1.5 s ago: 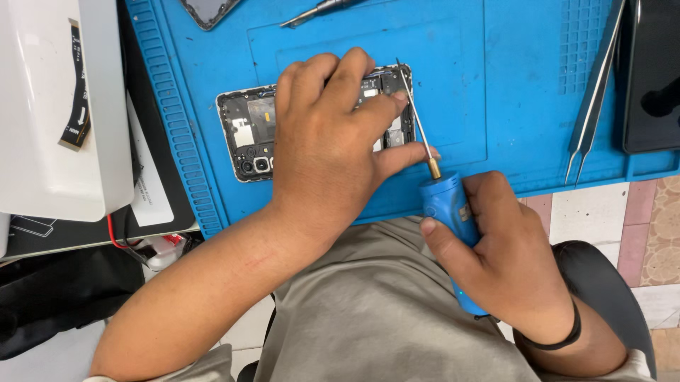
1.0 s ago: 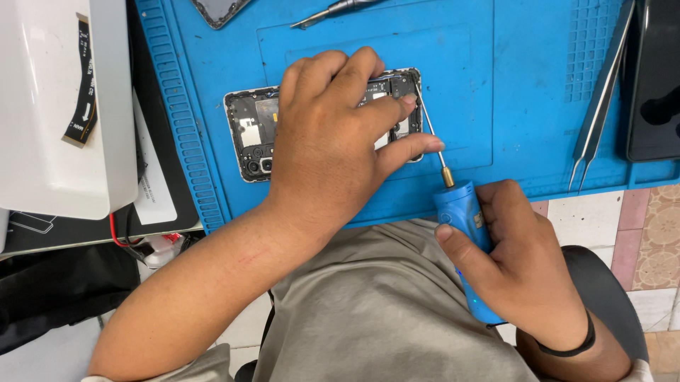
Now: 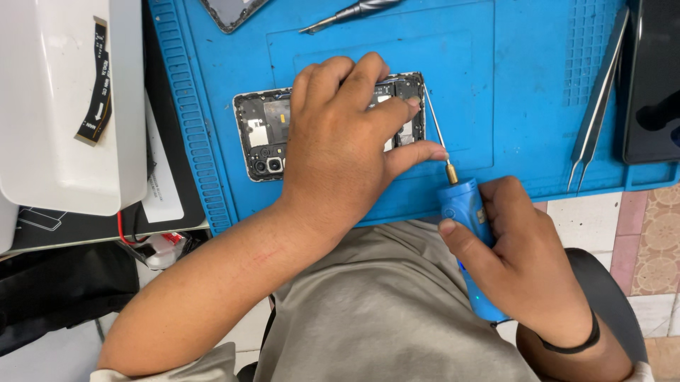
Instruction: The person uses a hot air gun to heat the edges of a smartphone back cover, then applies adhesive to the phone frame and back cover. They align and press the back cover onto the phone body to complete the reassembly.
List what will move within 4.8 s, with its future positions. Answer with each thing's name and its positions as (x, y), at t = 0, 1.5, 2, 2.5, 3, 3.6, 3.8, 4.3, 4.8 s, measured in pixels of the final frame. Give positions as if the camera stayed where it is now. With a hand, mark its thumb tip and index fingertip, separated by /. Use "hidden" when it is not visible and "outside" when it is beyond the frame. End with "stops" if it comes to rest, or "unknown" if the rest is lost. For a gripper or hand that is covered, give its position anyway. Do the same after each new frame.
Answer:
blue rotary glue-removal tool: (467, 225) (424, 225) (416, 228) (424, 227) (420, 232) (397, 233) (389, 236) (386, 241) (408, 220)
opened smartphone body: (330, 126) (368, 131) (371, 130) (374, 128) (373, 127) (367, 127) (369, 128) (371, 129) (355, 129)
left hand: (440, 165)/(409, 105) (328, 173)/(264, 106) (329, 171)/(272, 103) (339, 163)/(278, 106) (348, 154)/(282, 107) (326, 186)/(244, 84) (321, 188)/(246, 91) (309, 191)/(243, 92) (292, 168)/(213, 90)
right hand: (450, 227)/(479, 211) (406, 244)/(415, 201) (402, 246)/(409, 200) (408, 239)/(420, 204) (407, 249)/(416, 217) (384, 252)/(392, 209) (376, 256)/(383, 209) (372, 261)/(378, 217) (397, 252)/(396, 195)

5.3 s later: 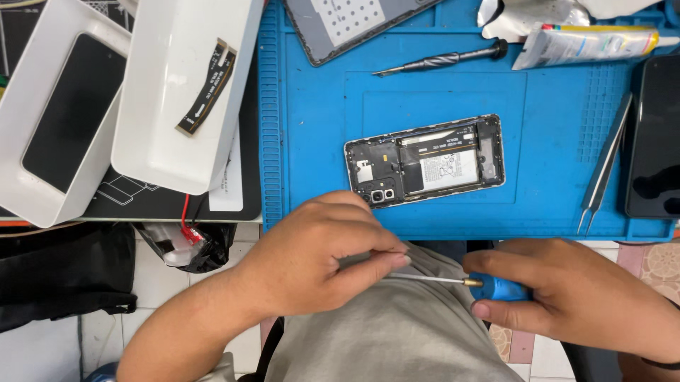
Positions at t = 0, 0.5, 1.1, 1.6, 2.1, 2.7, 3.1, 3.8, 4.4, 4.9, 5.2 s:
blue rotary glue-removal tool: (501, 288) (498, 281) (523, 264) (557, 145) outside outside outside outside hidden hidden hidden
opened smartphone body: (425, 162) (425, 162) (425, 162) (425, 162) (425, 162) (425, 162) (425, 162) (425, 162) (425, 162) (406, 168) (409, 161)
yellow and white adhesive tube: (590, 46) (590, 46) (590, 46) (590, 46) (590, 46) (590, 46) (590, 46) (583, 54) (547, 287) (408, 124) (375, 85)
left hand: (398, 269)/(399, 260) (412, 295)/(409, 282) (266, 286)/(258, 279) (186, 223)/(187, 225) (175, 236)/(171, 240) (255, 281)/(258, 269) (309, 292)/(312, 245) (355, 211)/(331, 117) (422, 287)/(420, 253) (309, 205)/(326, 197) (299, 169)/(317, 163)
right hand: (483, 315)/(467, 275) (478, 292)/(484, 280) (501, 281)/(508, 260) unknown

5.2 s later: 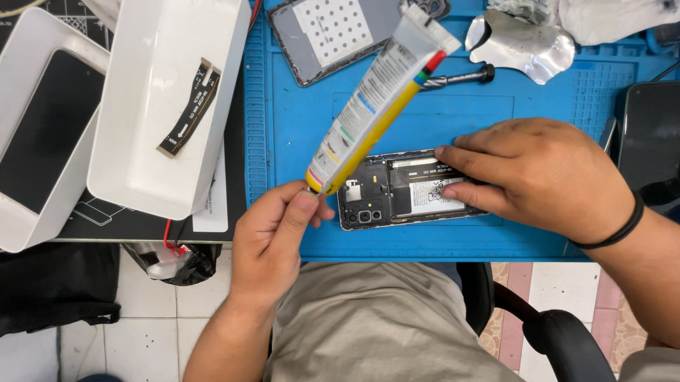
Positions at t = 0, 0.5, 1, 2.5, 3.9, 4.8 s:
yellow and white adhesive tube: (377, 104) (373, 77) (371, 77) (364, 71) (307, 66) (324, 29)
smartphone back cover: (345, 28) (345, 28) (345, 28) (345, 28) (634, 13) (299, 164)
left hand: (304, 198)/(321, 189) (320, 173)/(336, 165) (316, 172)/(334, 163) (307, 179)/(327, 170) (293, 152)/(299, 156) (311, 196)/(357, 142)
right hand: (452, 191)/(449, 155) (472, 170)/(441, 157) (462, 161)/(429, 152) (448, 93)/(434, 75) outside (451, 102)/(486, 25)

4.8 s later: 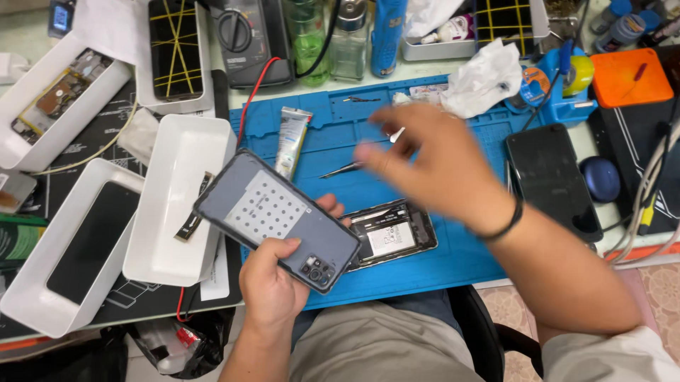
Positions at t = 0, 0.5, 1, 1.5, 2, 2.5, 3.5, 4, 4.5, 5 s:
blue rotary glue-removal tool: (388, 35) (385, 31) (387, 179) (390, 330) (379, 329) (370, 327) (363, 327) (360, 328) stops
smartphone back cover: (277, 220) (285, 228) (241, 199) (245, 200) (248, 202) (247, 204) (252, 211) (251, 217) (258, 219) (259, 221)
left hand: (288, 241)/(319, 201) (260, 239)/(325, 208) (204, 228)/(280, 186) (194, 224)/(283, 188) (197, 226)/(290, 195) (200, 228)/(290, 199) (201, 243)/(260, 177) (204, 265)/(269, 187) (214, 266)/(287, 188) (215, 270)/(284, 189)
right hand: (360, 161)/(373, 118) (384, 6)/outside unknown

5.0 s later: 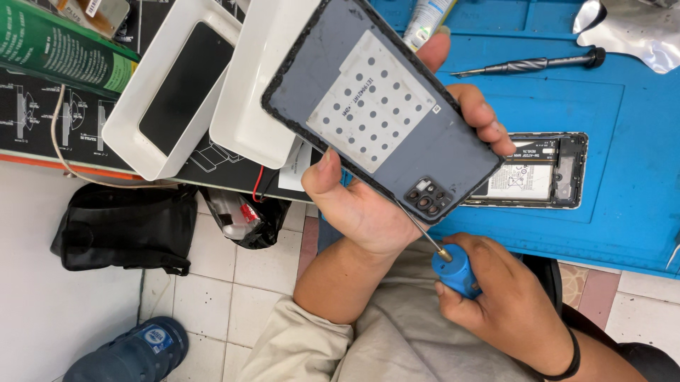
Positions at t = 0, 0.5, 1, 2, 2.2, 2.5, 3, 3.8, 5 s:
blue rotary glue-removal tool: (456, 271) (455, 272) (453, 269) (500, 274) (470, 278) (465, 274) (468, 267) (471, 263) (466, 265)
smartphone back cover: (382, 110) (379, 107) (398, 119) (384, 132) (388, 132) (398, 133) (415, 139) (419, 143) (429, 151)
left hand: (319, 157)/(428, 70) (313, 158)/(426, 69) (338, 165)/(455, 85) (297, 148)/(395, 86) (296, 145)/(390, 83) (308, 140)/(413, 91) (329, 145)/(435, 100) (336, 136)/(444, 109) (346, 152)/(460, 131)
right hand: (437, 285)/(447, 247) (438, 286)/(448, 249) (436, 282)/(449, 248) (482, 296)/(474, 240) (458, 299)/(452, 248) (452, 292)/(450, 247) (451, 283)/(457, 237) (456, 278)/(467, 235) (451, 280)/(459, 241)

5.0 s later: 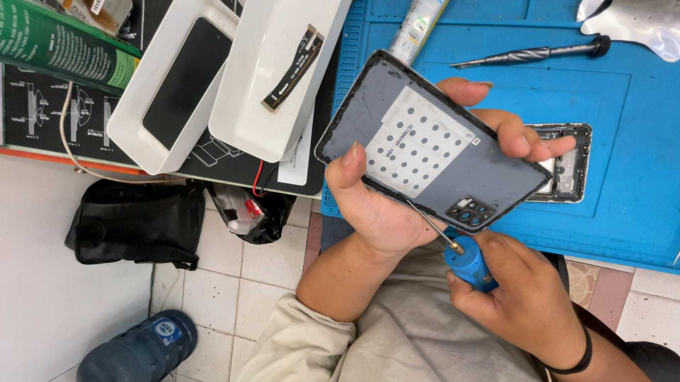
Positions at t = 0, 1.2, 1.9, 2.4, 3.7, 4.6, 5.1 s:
blue rotary glue-removal tool: (469, 262) (469, 267) (529, 253) (488, 262) (471, 256) (489, 249) (476, 253)
smartphone back cover: (429, 146) (435, 143) (446, 142) (433, 132) (467, 149) (471, 155) (478, 163)
left hand: (345, 147)/(461, 125) (361, 143)/(454, 104) (356, 144)/(430, 70) (300, 146)/(401, 94) (342, 139)/(460, 120) (365, 152)/(429, 92) (384, 151)/(445, 117)
right hand: (453, 277)/(462, 238) (455, 287)/(456, 247) (517, 267)/(506, 220) (474, 284)/(474, 228) (455, 270)/(463, 219) (468, 265)/(481, 218) (460, 266)/(473, 224)

